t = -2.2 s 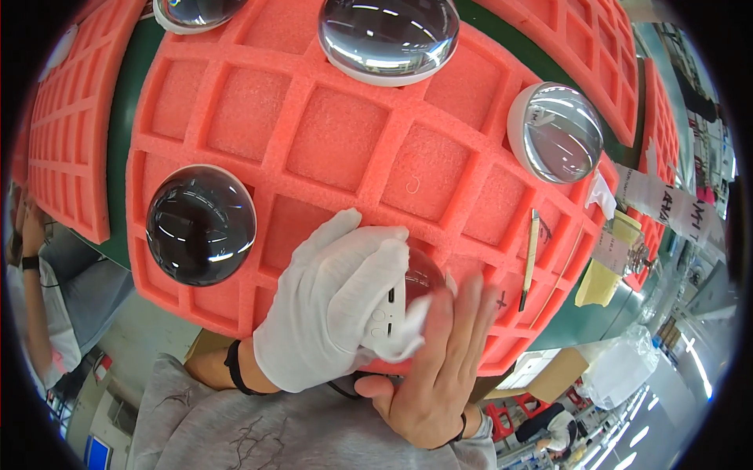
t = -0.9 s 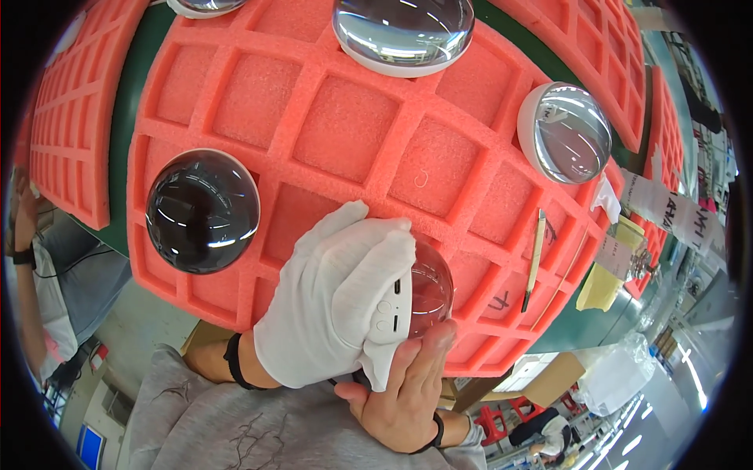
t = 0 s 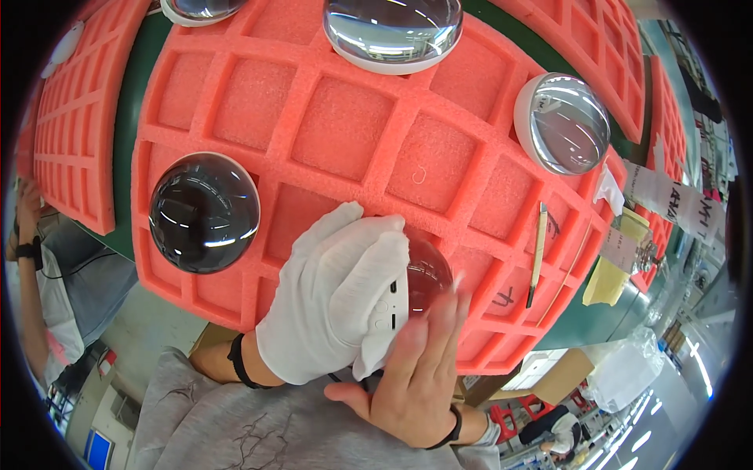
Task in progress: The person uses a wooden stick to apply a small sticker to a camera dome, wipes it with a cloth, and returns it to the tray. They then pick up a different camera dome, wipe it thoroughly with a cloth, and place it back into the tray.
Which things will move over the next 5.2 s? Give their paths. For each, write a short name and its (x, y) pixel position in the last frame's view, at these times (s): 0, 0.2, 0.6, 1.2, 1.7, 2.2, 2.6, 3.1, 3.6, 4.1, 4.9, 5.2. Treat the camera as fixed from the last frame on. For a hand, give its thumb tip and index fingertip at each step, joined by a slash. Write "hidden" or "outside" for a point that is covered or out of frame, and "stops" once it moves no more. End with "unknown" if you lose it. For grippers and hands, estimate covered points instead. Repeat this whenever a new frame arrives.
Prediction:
clear dome with white base: (398, 288) (383, 291) (382, 338) (342, 365) (382, 314) (349, 336) (347, 352) (311, 379) (365, 406) (354, 358) (377, 272) (383, 283)
white wiping cloth: (374, 352) (384, 280) (433, 352) (430, 347) (387, 358) (334, 340) (364, 398) (356, 388) (363, 406) (346, 381) (447, 298) (447, 298)
left hand: (390, 286)/(402, 245) (393, 284)/(415, 242) (391, 349)/(395, 311) (355, 417)/(304, 249) (279, 302)/(337, 226) (325, 303)/(360, 241) (286, 283)/(381, 277) (248, 311)/(299, 342) (309, 413)/(380, 323) (276, 321)/(361, 262) (367, 274)/(404, 257) (374, 288)/(416, 287)
right hand: (313, 389)/(408, 301) (314, 366)/(416, 232) (416, 468)/(394, 266) outside/(405, 265) (295, 413)/(351, 393) (300, 441)/(331, 320) outside/(347, 349) (292, 440)/(358, 369) (305, 456)/(394, 401) (346, 464)/(366, 352) (605, 314)/(616, 304) (612, 306)/(618, 300)

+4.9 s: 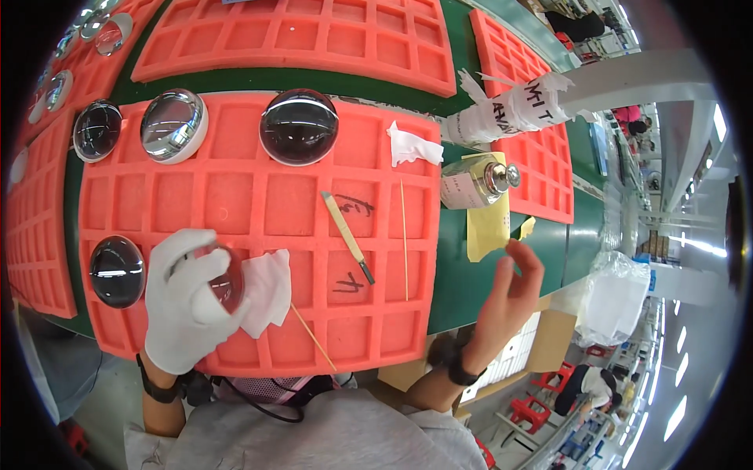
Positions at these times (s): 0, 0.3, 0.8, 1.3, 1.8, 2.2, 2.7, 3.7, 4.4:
small yellow sticker backing strip: (525, 228) (525, 228) (537, 230) (333, 336) (257, 356) (255, 367) (232, 373) (271, 371) (260, 364)
left hand: (230, 298)/(218, 265) (238, 307)/(234, 285) (229, 313)/(216, 265) (309, 383)/(298, 322) (282, 361)/(286, 341) (279, 368)/(281, 353) (267, 376)/(274, 376) (246, 382)/(247, 371) (242, 353)/(244, 358)
right hand: (499, 257)/(512, 243) (530, 249)/(536, 242) (540, 246)/(541, 240) (359, 320)/(352, 320) (311, 349)/(295, 346) (300, 349)/(284, 343) (292, 379)/(273, 368) (292, 333)/(278, 324) (258, 276)/(245, 261)

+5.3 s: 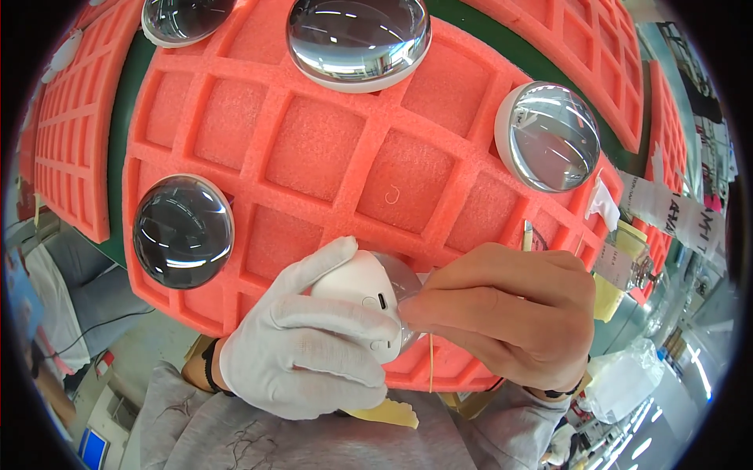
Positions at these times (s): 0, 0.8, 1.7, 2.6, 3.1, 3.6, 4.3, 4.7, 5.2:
clear dome with white base: (367, 303) (368, 302) (357, 312) (246, 433) (124, 97) (91, 139) stops
clear dome with white base: (184, 231) (184, 231) (184, 231) (184, 231) (184, 231) (184, 231) (184, 231) (184, 231) (316, 303)
small yellow sticker backing strip: (386, 412) (378, 413) (359, 425) (216, 435) (232, 366) (232, 379) (454, 378) (567, 302) (566, 322)
small round sticker: hidden (402, 316) (385, 320) hidden hidden hidden hidden hidden hidden
left hand: (362, 375)/(366, 393) (358, 373)/(364, 393) (324, 378)/(346, 397) (264, 392)/(254, 397) (262, 320)/(252, 321) (264, 336)/(261, 331) (405, 398)/(413, 366) (243, 247)/(199, 175) (338, 315)/(309, 230)
right hand: (429, 324)/(416, 300) (461, 344)/(438, 319) (380, 345)/(379, 258) unknown

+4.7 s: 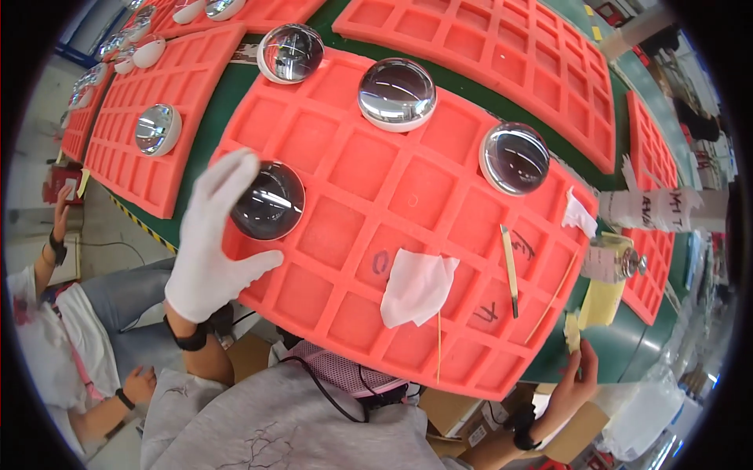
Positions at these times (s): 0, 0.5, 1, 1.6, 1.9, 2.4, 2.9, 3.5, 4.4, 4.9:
clear dome with white base: (158, 129) (158, 129) (158, 129) (158, 129) (158, 129) (158, 129) (157, 135) (161, 139) (106, 140) (111, 110)
clear dome with white base: (267, 200) (323, 272) (385, 260) (388, 250) (436, 281) (402, 264) stops
left hand: (271, 241)/(254, 165) (342, 305)/(327, 215) (414, 290)/(379, 209) (424, 281)/(388, 206) (442, 313)/(444, 242) (383, 281)/(370, 198) (182, 139)/(133, 122) (189, 146)/(161, 120) (116, 130)/(110, 129) (126, 102)/(109, 107)
right hand: (576, 352)/(582, 342) (562, 345)/(573, 323) (459, 353)/(444, 324) (452, 332)/(438, 295) (457, 312)/(460, 252) (463, 304)/(473, 232) unknown

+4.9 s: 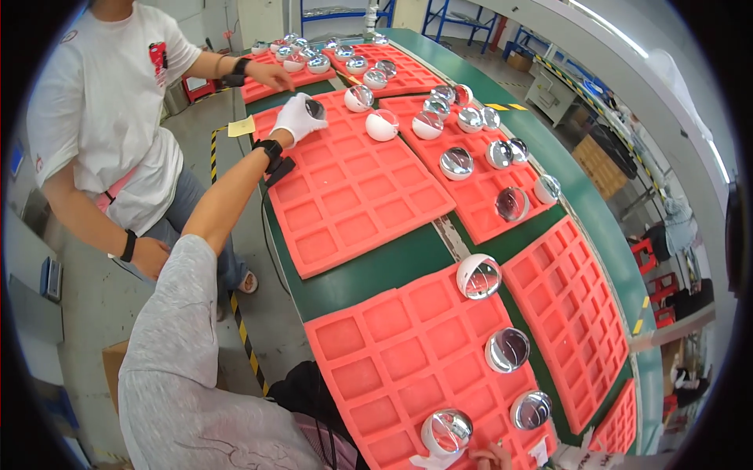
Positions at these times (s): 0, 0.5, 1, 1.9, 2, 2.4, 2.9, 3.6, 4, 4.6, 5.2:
clear dome with white base: (312, 112) (303, 123) (385, 217) hidden hidden hidden hidden hidden hidden hidden hidden
white wiping cloth: (433, 461) (433, 461) (433, 461) (433, 461) (433, 461) (433, 461) (433, 461) (433, 461) (433, 461) (433, 461) outside
left hand: (327, 123)/(312, 105) (298, 108)/(280, 104) (362, 315)/(385, 271) (437, 452)/(466, 429) (431, 452)/(463, 436) (438, 444)/(464, 431) (440, 444)/(467, 431) (442, 441)/(471, 427) (430, 443)/(454, 437) (423, 445)/(469, 410) (439, 441)/(469, 415)
right hand: (482, 460)/(489, 442) (467, 468)/(472, 452) outside/(465, 458) outside/(459, 456) (445, 469)/(458, 454) (444, 457)/(458, 446) (446, 457)/(456, 448) (448, 465)/(466, 458) (447, 463)/(463, 454) outside/(504, 460) outside

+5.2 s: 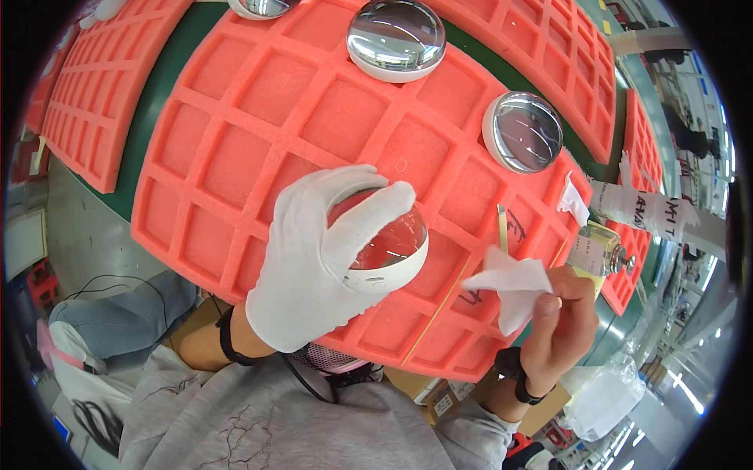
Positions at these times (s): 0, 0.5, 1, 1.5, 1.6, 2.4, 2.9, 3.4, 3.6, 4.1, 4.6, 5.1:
clear dome with white base: (378, 239) (371, 240) (369, 240) (385, 244) (382, 247) (375, 256) (368, 253) (372, 259) (368, 258) (372, 254) (381, 248) (378, 247)
white wiping cloth: (512, 286) (559, 264) (672, 322) (634, 268) (625, 261) (539, 274) (394, 270) (422, 232) (403, 256) (413, 221) (377, 297) (360, 284)
left hand: (398, 255)/(403, 190) (374, 266)/(395, 193) (373, 260)/(395, 194) (397, 297)/(408, 192) (395, 299)/(404, 196) (391, 295)/(410, 216) (402, 282)/(407, 208) (399, 276)/(407, 207) (395, 271)/(399, 206) (397, 272)/(399, 206) (393, 268)/(405, 208) (386, 270)/(397, 208)
right hand: (527, 294)/(540, 294) (577, 281)/(579, 261) (666, 325)/(671, 320) (627, 288)/(636, 283) (624, 287)/(632, 281) (578, 313)/(579, 300) (376, 345)/(380, 311) (358, 347)/(403, 263) (349, 371)/(380, 291) (364, 339)/(388, 257) (359, 376)/(361, 323) (358, 376)/(355, 317)

